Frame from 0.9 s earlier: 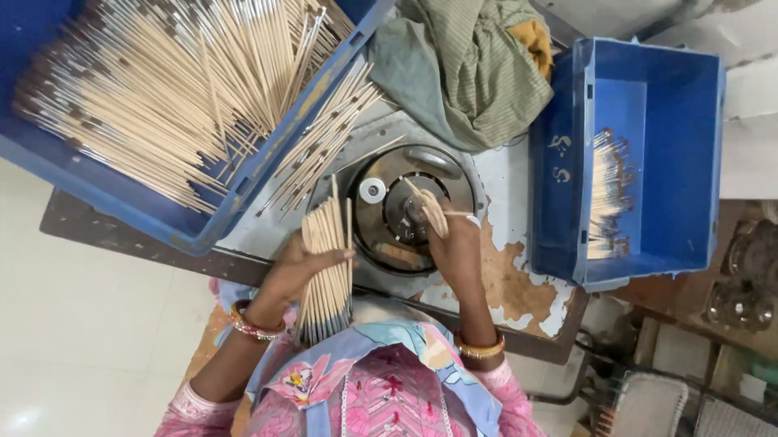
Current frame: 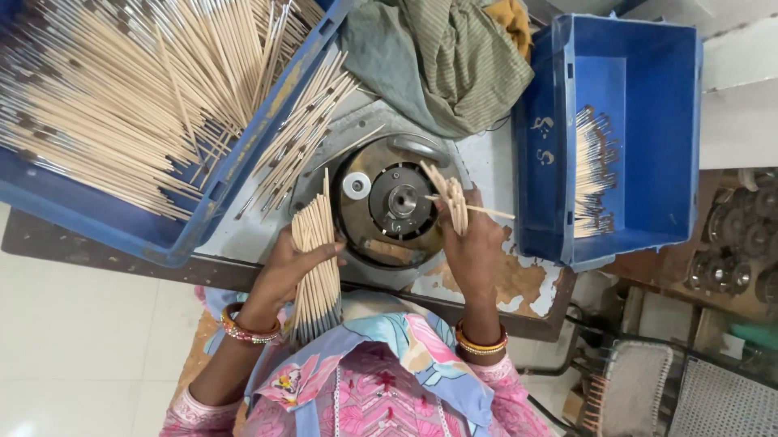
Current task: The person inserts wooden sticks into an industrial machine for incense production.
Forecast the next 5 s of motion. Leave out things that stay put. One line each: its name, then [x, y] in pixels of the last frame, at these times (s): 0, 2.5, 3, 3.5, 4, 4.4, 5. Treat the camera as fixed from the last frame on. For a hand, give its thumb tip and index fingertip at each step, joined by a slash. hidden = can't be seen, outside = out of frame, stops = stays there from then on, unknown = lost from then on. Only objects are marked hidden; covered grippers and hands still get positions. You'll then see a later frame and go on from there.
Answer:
large bundle of wooden brush sticks: [316, 267] hidden hidden [314, 231] [324, 262] [347, 250] [331, 255]
small bunch of wooden brush sticks: hidden hidden hidden [468, 188] [428, 188] [423, 224] [447, 184]

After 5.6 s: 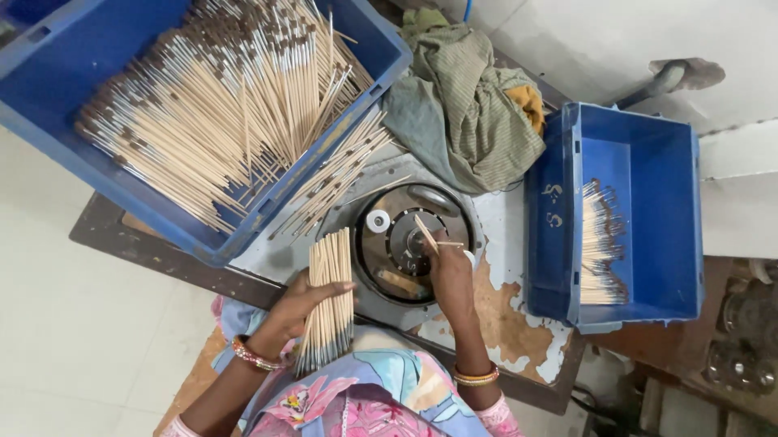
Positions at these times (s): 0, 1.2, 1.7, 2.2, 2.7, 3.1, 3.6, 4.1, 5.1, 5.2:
large bundle of wooden brush sticks: [328, 299] [356, 296] [328, 302] [343, 289] [334, 298] [344, 289] [346, 301] [329, 300] [333, 297] [348, 299]
small bunch of wooden brush sticks: [429, 238] [412, 284] [429, 242] [492, 265] [452, 250] [465, 244] [428, 271] [427, 241] [434, 242] [428, 260]
left hand: [347, 282]/[346, 271] [377, 303]/[383, 276] [342, 283]/[340, 270] [372, 295]/[372, 278] [355, 290]/[348, 271] [372, 279]/[362, 266] [366, 299]/[361, 276] [344, 277]/[345, 272] [351, 286]/[347, 272] [364, 291]/[359, 271]
right hand: [435, 249]/[435, 242] [411, 294]/[405, 283] [438, 257]/[442, 242] [457, 277]/[454, 262] [434, 258]/[431, 247] [467, 268]/[462, 261] [426, 280]/[419, 256] [440, 259]/[443, 240] [433, 254]/[434, 241] [425, 266]/[423, 258]

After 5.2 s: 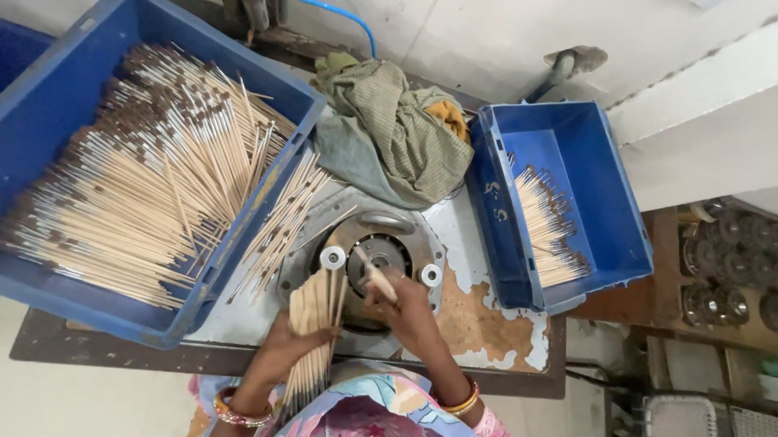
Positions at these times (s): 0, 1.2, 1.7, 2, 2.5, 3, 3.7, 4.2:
large bundle of wooden brush sticks: [312, 337] [306, 339] [312, 335] [302, 339] [315, 336] [296, 345] [305, 336] [318, 333]
small bunch of wooden brush sticks: [381, 282] [379, 262] [362, 286] [379, 260] [347, 305] [378, 262] [382, 260] [359, 307]
left hand: [326, 326]/[320, 307] [323, 311]/[321, 306] [333, 330]/[330, 313] [318, 307]/[319, 304] [334, 332]/[332, 309] [306, 322]/[307, 313] [315, 308]/[318, 305] [342, 331]/[344, 307]
right hand: [379, 288]/[375, 280] [406, 272]/[404, 262] [376, 301]/[363, 287] [408, 274]/[406, 259] [370, 310]/[363, 294] [393, 276]/[392, 255] [399, 278]/[396, 255] [366, 322]/[370, 309]

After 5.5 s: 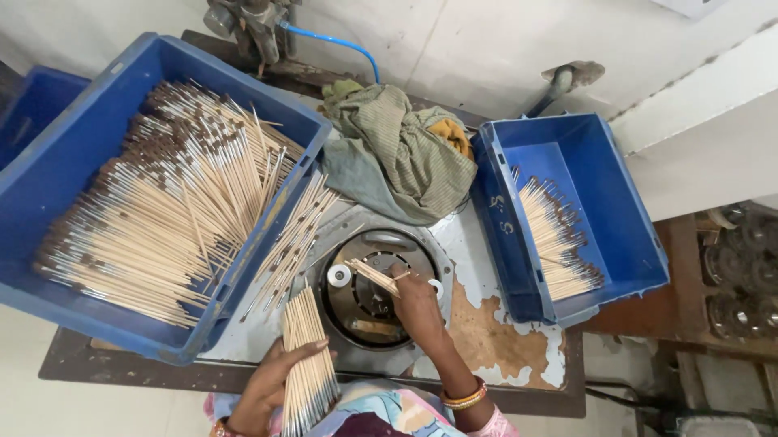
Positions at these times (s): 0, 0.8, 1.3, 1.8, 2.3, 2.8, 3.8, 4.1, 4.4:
large bundle of wooden brush sticks: [308, 362] [311, 361] [314, 326] [317, 350] [313, 355] [326, 345] [315, 329] [312, 347] [321, 338]
small bunch of wooden brush sticks: [379, 279] [380, 284] [407, 263] [381, 287] [378, 281] [358, 328] [437, 271] [384, 270] [364, 303]
left hand: [318, 337]/[320, 328] [316, 339]/[319, 327] [338, 326]/[334, 318] [334, 338]/[334, 321] [325, 328]/[325, 315] [346, 345]/[349, 323] [339, 330]/[330, 319] [321, 328]/[326, 321] [341, 341]/[338, 318]
right hand: [398, 286]/[394, 265] [397, 291]/[393, 271] [409, 297]/[404, 282] [382, 296]/[383, 274] [400, 289]/[396, 270] [370, 338]/[370, 322] [403, 298]/[399, 285] [399, 282]/[401, 269] [373, 307]/[373, 292]

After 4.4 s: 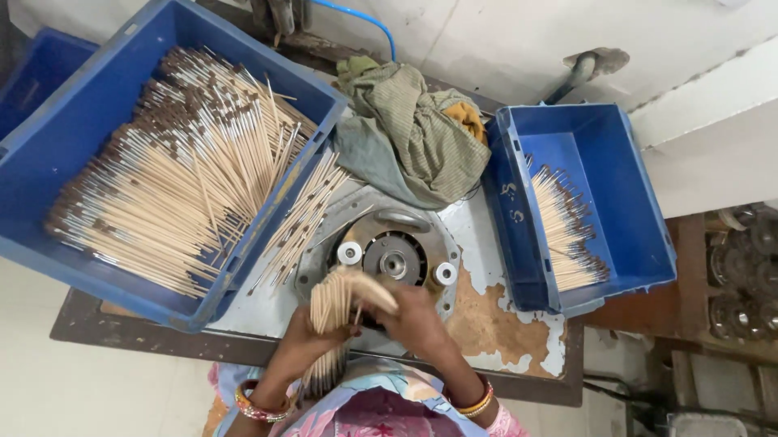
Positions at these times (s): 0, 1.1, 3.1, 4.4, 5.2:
large bundle of wooden brush sticks: [328, 325] [319, 316] [291, 340] [317, 325] [326, 334]
small bunch of wooden brush sticks: [374, 293] [437, 261] [378, 281] [445, 280] [412, 300]
left hand: [348, 329]/[346, 307] [345, 316]/[340, 311] [312, 342]/[312, 335] [344, 320]/[338, 306] [354, 324]/[351, 308]
right hand: [383, 297]/[383, 282] [423, 287]/[418, 268] [401, 290]/[396, 274] [404, 294]/[405, 282] [392, 314]/[392, 299]

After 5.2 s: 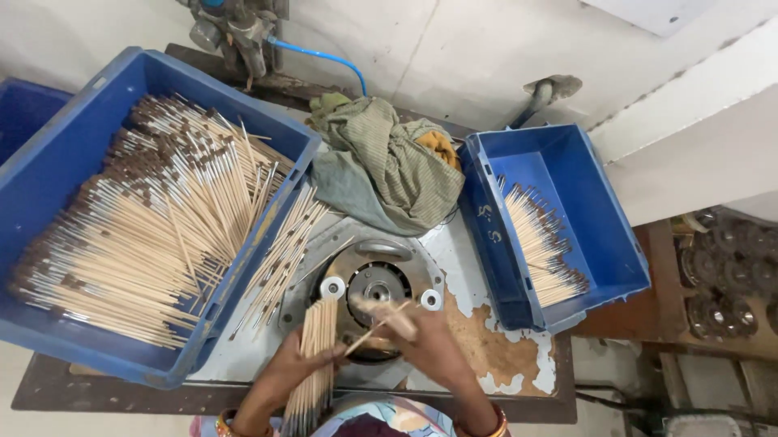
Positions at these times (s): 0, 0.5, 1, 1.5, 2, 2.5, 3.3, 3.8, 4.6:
small bunch of wooden brush sticks: [395, 320] [388, 290] [372, 291] [368, 342] [374, 292] [375, 320] [393, 292] [380, 296] [405, 284]
left hand: [341, 349]/[337, 333] [317, 346]/[318, 337] [316, 341]/[319, 335] [344, 359]/[340, 336] [317, 353]/[317, 345] [347, 365]/[345, 343] [319, 346]/[319, 337] [321, 342]/[319, 339] [333, 342]/[325, 334]
right hand: [377, 337]/[375, 321] [390, 304]/[389, 289] [386, 302]/[384, 283] [363, 354]/[365, 336] [388, 300]/[388, 277] [374, 340]/[374, 323] [391, 305]/[390, 279] [401, 301]/[396, 282] [401, 301]/[406, 288]

